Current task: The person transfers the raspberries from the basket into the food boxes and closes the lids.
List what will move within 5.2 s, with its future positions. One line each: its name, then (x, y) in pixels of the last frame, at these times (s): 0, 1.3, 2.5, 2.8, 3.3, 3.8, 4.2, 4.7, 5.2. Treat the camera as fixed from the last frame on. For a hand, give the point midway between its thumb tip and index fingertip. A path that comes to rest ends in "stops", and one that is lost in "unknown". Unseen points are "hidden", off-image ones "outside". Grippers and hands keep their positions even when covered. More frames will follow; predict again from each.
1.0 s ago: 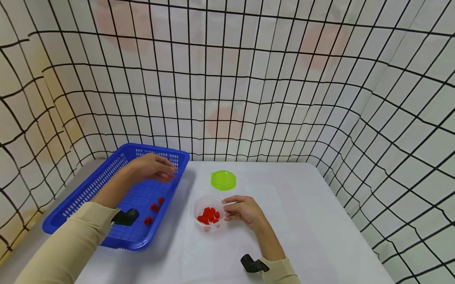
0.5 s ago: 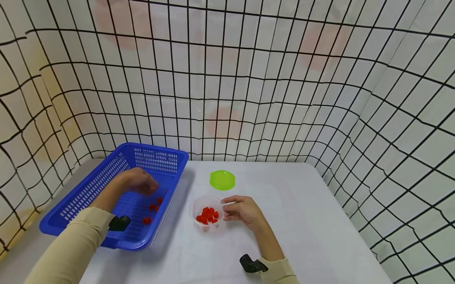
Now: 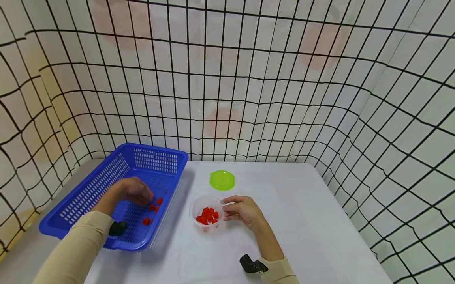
red raspberry: (151, 207) (152, 200) (193, 194) (202, 202) (207, 213) hidden hidden hidden hidden
left hand: (155, 199) (158, 196) (199, 189) (208, 197) (214, 207) (215, 207) (211, 198) (189, 173) (165, 173)

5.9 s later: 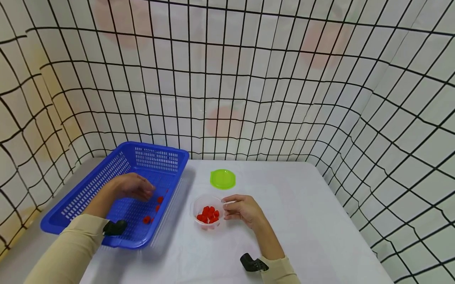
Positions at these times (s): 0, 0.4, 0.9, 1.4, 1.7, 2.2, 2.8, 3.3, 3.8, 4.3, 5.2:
red raspberry: (160, 200) (160, 200) (160, 200) (160, 201) (160, 201) (161, 198) (160, 186) (163, 174) (190, 181) (203, 200) hidden
left hand: (158, 190) (160, 191) (163, 195) (163, 196) (164, 197) (164, 194) (164, 183) (169, 170) (196, 177) (209, 195) (209, 195)

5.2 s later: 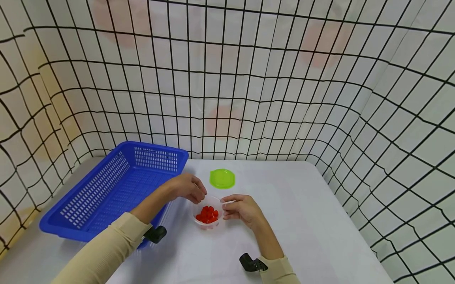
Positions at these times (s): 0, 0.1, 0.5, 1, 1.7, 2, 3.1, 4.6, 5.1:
red raspberry: hidden hidden hidden hidden hidden hidden hidden (175, 164) (199, 178)
left hand: (208, 195) (209, 194) (197, 176) (173, 167) (169, 177) (167, 182) (170, 188) (178, 161) (202, 176)

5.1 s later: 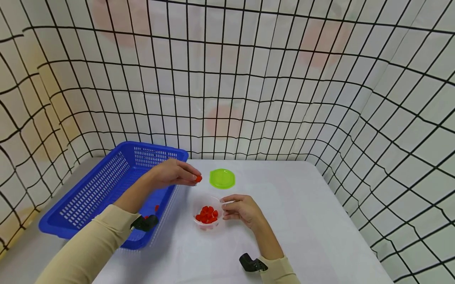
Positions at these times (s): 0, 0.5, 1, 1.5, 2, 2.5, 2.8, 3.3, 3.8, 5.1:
red raspberry: (198, 178) (208, 195) (208, 198) (204, 194) (205, 199) hidden hidden hidden hidden hidden
left hand: (201, 176) (211, 191) (212, 195) (209, 190) (210, 196) (206, 186) (192, 174) (165, 175) (156, 191) (163, 206)

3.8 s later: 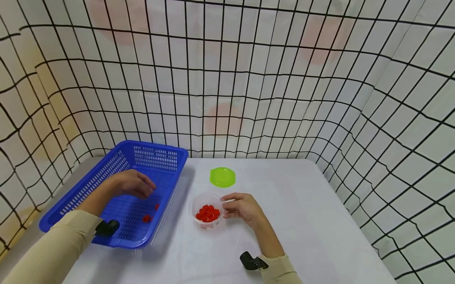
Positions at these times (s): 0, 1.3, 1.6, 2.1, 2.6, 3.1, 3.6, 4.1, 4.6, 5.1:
red raspberry: (156, 207) (156, 206) (156, 206) (156, 189) (169, 173) (195, 178) (210, 191) (210, 199) (208, 201) hidden
left hand: (156, 191) (164, 205) (163, 202) (162, 184) (174, 169) (199, 173) (214, 185) (215, 193) stops

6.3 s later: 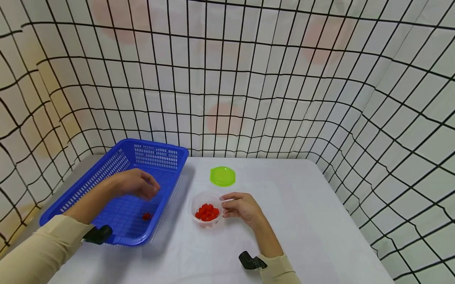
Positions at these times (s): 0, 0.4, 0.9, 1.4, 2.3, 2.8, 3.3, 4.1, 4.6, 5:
red raspberry: (147, 216) (147, 216) (147, 216) (147, 216) (147, 218) (147, 212) (150, 192) (193, 187) (207, 195) (209, 202)
left hand: (161, 191) (152, 199) (151, 196) (153, 206) (154, 214) (154, 208) (157, 190) (198, 185) (212, 192) (214, 198)

